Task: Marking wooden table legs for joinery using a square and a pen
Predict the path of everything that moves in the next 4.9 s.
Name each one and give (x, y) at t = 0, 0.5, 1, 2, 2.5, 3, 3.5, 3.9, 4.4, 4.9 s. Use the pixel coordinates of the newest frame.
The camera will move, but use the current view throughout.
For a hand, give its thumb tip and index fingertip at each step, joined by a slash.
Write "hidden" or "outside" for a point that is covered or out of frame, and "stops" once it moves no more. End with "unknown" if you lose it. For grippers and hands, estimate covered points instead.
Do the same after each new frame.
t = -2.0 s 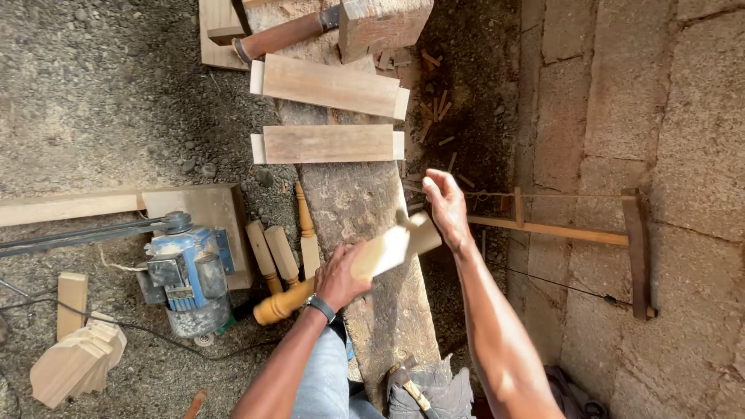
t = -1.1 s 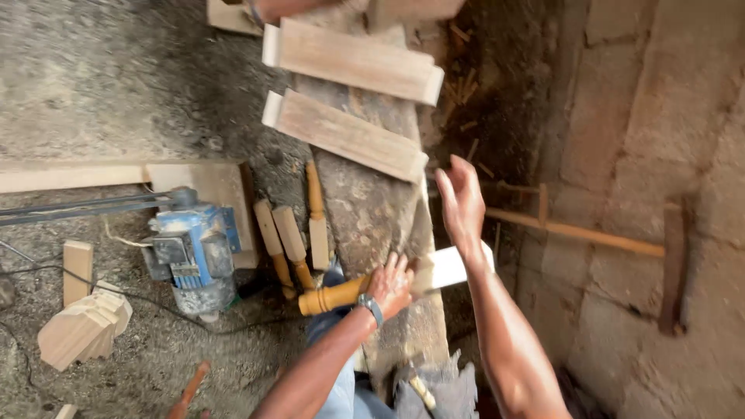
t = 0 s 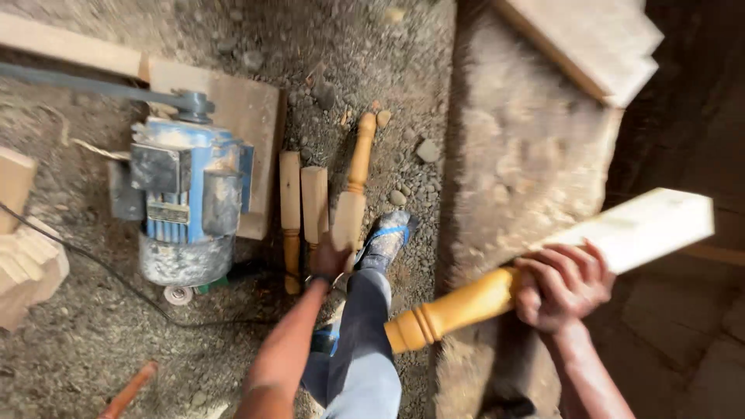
turned wooden table leg: (547, 274) (540, 280) (540, 280) (635, 371) (574, 330) (525, 315) (546, 371) (486, 354) (517, 351) (500, 346)
turned wooden table leg: (355, 186) outside hidden (574, 289) (581, 302) (570, 304) (535, 350) (517, 324) (513, 308) (538, 279)
left hand: (352, 245)/(335, 237) outside outside (598, 252)/(577, 213) (611, 281)/(580, 231) (611, 248)/(567, 246) (574, 374)/(550, 309) (545, 359)/(543, 300) (462, 345)/(450, 279) (449, 264)/(418, 277)
right hand: (529, 284)/(518, 261) outside unknown

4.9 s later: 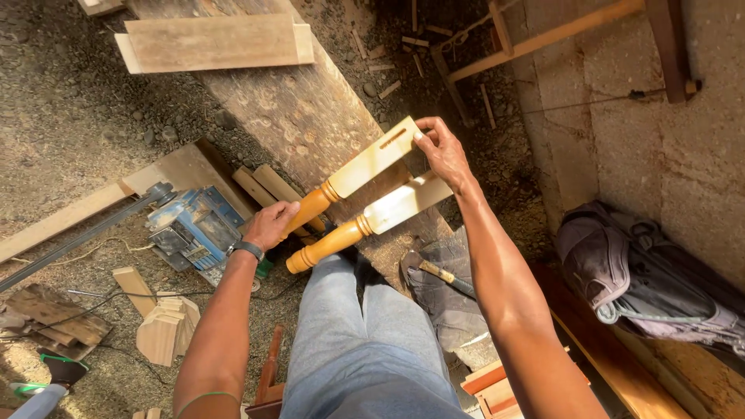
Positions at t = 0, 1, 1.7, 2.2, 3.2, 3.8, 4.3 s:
turned wooden table leg: (372, 219) (372, 219) (351, 229) (359, 223) stops
turned wooden table leg: (343, 180) (322, 191) (322, 191) (322, 196) (315, 193) (309, 195) (323, 177)
flat wooden rail with tenons: (215, 43) (201, 74) (456, 233) (421, 216) (396, 194) (347, 175) (320, 145)
left hand: (296, 202)/(296, 214) (271, 165)/(250, 152) (382, 235)/(359, 199) (390, 190)/(376, 159) (376, 188)/(379, 173) (357, 167)/(359, 155) (375, 176)/(386, 155)
right hand: (413, 135)/(413, 125) (267, 134)/(270, 79) (476, 279)/(491, 244) (466, 264)/(477, 232) (426, 250)/(451, 219) (368, 243)/(389, 209) (368, 205)/(405, 185)

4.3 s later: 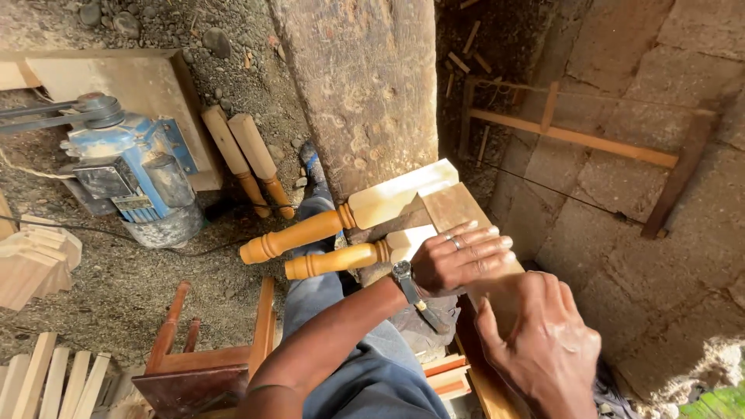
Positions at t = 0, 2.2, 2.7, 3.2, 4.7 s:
turned wooden table leg: (349, 214) (349, 214) (349, 214) (349, 214) (384, 201)
flat wooden rail with tenons: (471, 239) hidden hidden (495, 294) (600, 303)
claw hammer: (426, 314) (584, 391) (546, 312) (528, 312) (412, 310)
right hand: (482, 302)/(518, 293) (575, 411)/(596, 418) (552, 327)/(561, 331) (524, 358)/(541, 359) (393, 200)/(447, 184)

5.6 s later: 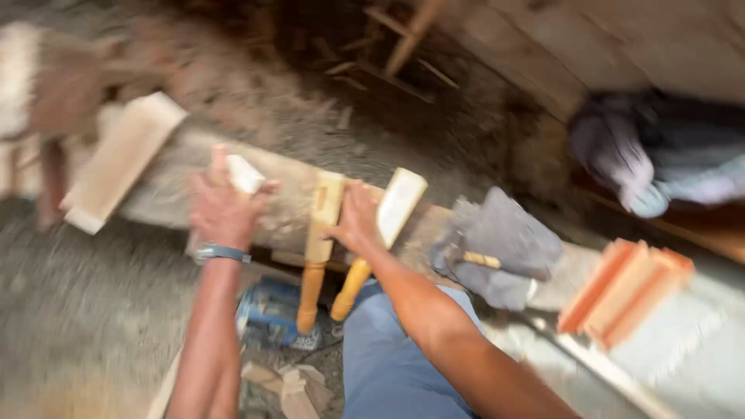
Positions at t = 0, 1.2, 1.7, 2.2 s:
flat wooden rail with tenons: (239, 186) (254, 205) stops
purple and black backpack: (658, 149) (734, 157) outside outside
right hand: (321, 237)/(346, 186) outside outside outside

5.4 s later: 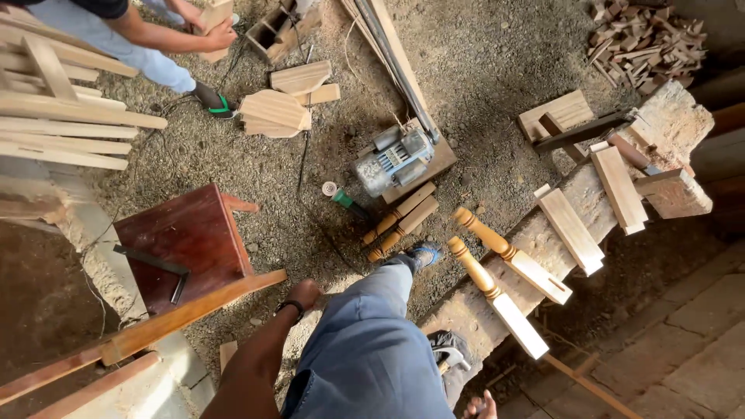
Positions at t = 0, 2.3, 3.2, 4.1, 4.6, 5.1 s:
claw hammer: (445, 363) hidden (413, 376) outside outside outside
metal try square: (157, 265) (157, 246) hidden (408, 323) (424, 335) (424, 335)
grey cloth: (452, 361) (452, 361) (452, 361) (372, 413) outside outside
left hand: (318, 286)/(317, 296) (199, 266)/(193, 268) (309, 240)/(304, 228) (338, 380)/(330, 389) outside outside

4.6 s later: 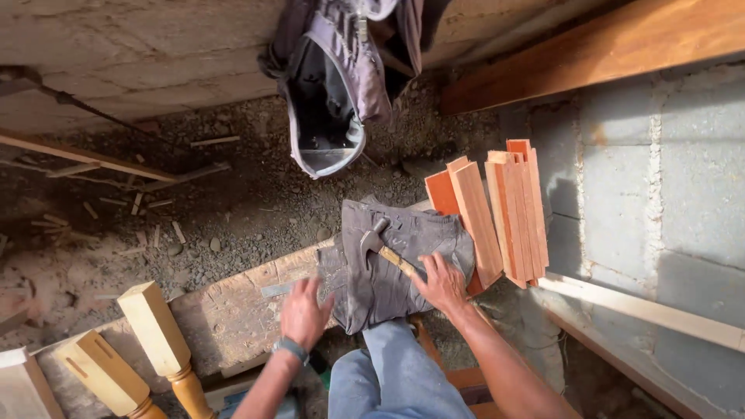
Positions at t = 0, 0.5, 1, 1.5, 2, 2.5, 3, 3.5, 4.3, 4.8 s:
turned wooden table leg: (172, 361) (172, 361) (172, 361) (172, 361) (172, 361) (172, 361) (167, 363) (152, 366) (183, 355) (179, 353)
claw hammer: (407, 268) (400, 258) (398, 258) (409, 257) (394, 258) stops
metal try square: (282, 290) (282, 290) (305, 290) (329, 290) (329, 386) (213, 291) (188, 297) (158, 275) (199, 249) (148, 288)
pen: hidden hidden hidden hidden hidden (221, 280) (202, 272) (199, 274) (241, 257) (212, 274)
left hand: (336, 294)/(324, 280) (371, 116)/(388, 89) (301, 287)/(302, 265) (315, 309)/(307, 296) outside (134, 357)/(96, 357) (184, 317)/(156, 316) (167, 314)/(144, 309) (191, 307)/(158, 308) (204, 303)/(171, 295)
right hand: (409, 274)/(422, 261) (401, 225)/(395, 215) (389, 272)/(407, 247) (408, 267)/(415, 257) (324, 356)/(310, 343) (217, 294)/(219, 291) (196, 290)/(197, 282) (190, 287)/(193, 282) (227, 266)/(230, 263) (192, 285)/(199, 278)

